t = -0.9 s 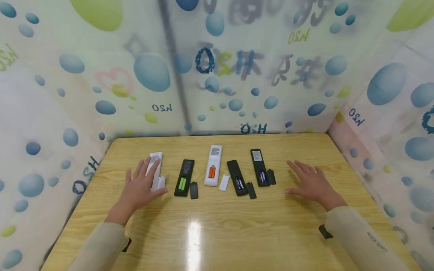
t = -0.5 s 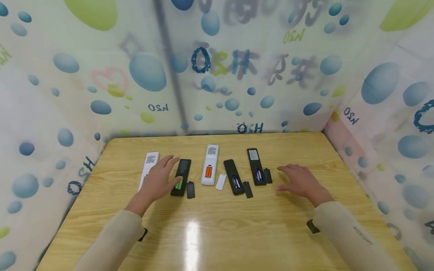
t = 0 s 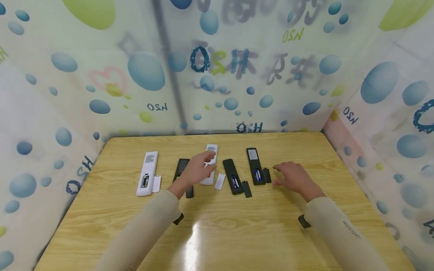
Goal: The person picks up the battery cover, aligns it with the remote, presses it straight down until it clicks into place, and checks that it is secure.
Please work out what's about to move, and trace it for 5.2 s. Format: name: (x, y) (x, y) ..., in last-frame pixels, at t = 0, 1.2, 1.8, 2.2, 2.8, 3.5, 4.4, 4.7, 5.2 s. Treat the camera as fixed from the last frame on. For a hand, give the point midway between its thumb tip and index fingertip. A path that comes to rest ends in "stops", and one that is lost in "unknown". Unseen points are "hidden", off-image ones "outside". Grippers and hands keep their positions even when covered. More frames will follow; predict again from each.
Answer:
black remote with white label: (256, 166) (256, 166) (257, 166) (258, 166) (260, 166) (256, 161) (231, 174) (228, 178) (227, 179)
black battery cover: (267, 175) (267, 175) (267, 174) (269, 176) (271, 177) (273, 176) (253, 181) (246, 182) (235, 187)
left hand: (213, 159) (247, 154) (250, 158) (250, 156) (251, 153) (251, 150) (227, 163) (224, 168) (224, 169)
right hand: (270, 176) (264, 173) (263, 174) (264, 174) (268, 172) (271, 171) (248, 175) (241, 177) (229, 185)

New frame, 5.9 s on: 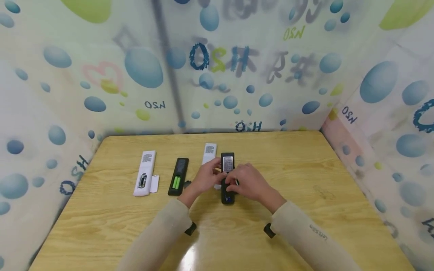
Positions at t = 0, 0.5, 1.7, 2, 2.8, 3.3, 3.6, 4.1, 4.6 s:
right hand: (222, 188) (223, 186) (223, 191) (223, 191) (224, 189) (224, 188) (230, 181) stops

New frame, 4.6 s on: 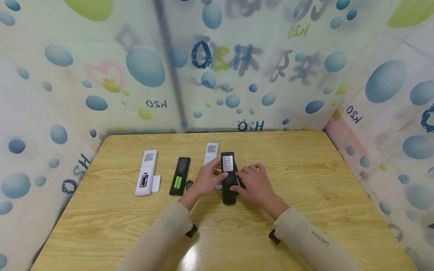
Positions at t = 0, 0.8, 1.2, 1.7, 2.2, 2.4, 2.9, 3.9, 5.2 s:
black remote with white label: (229, 178) (230, 178) (230, 178) (230, 178) (232, 178) (232, 179) (232, 174) (265, 168) (264, 173)
black battery cover: (230, 193) (230, 194) (230, 194) (230, 194) (230, 194) (229, 195) (231, 190) (265, 184) (266, 187)
left hand: (225, 168) (225, 168) (225, 169) (224, 168) (224, 167) (224, 168) (223, 162) (256, 158) (254, 166)
right hand: (230, 182) (230, 183) (228, 183) (228, 182) (229, 183) (229, 184) (236, 175) (279, 169) (274, 175)

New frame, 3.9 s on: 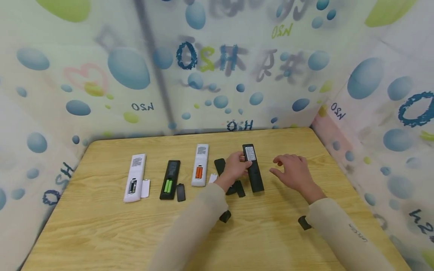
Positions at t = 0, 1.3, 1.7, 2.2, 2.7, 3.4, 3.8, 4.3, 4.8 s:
left hand: (246, 158) (245, 165) (240, 161) (220, 155) (218, 159) (220, 162) (221, 161) (226, 158) (225, 158)
right hand: (269, 167) (264, 174) (260, 175) (243, 184) (236, 188) (235, 188) (236, 183) (237, 179) (239, 178)

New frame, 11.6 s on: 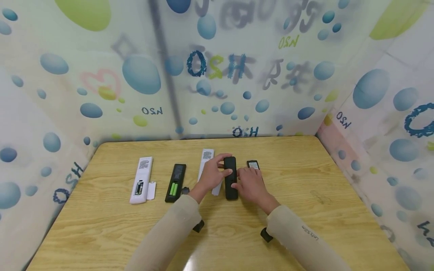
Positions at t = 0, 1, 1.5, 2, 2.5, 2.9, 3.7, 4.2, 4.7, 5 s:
plain black remote: (231, 178) (239, 181) (240, 184) (240, 185) (240, 185) (237, 169) stops
narrow black battery cover: (231, 190) (240, 194) (242, 195) (242, 196) (242, 196) (242, 196) hidden hidden hidden hidden
left hand: (228, 162) (233, 164) (234, 167) (235, 169) (234, 170) (228, 164) (199, 160) (198, 160) (202, 160) (203, 161)
right hand: (230, 181) (253, 174) (253, 176) (253, 176) (253, 177) (250, 178) (220, 182) (215, 182) stops

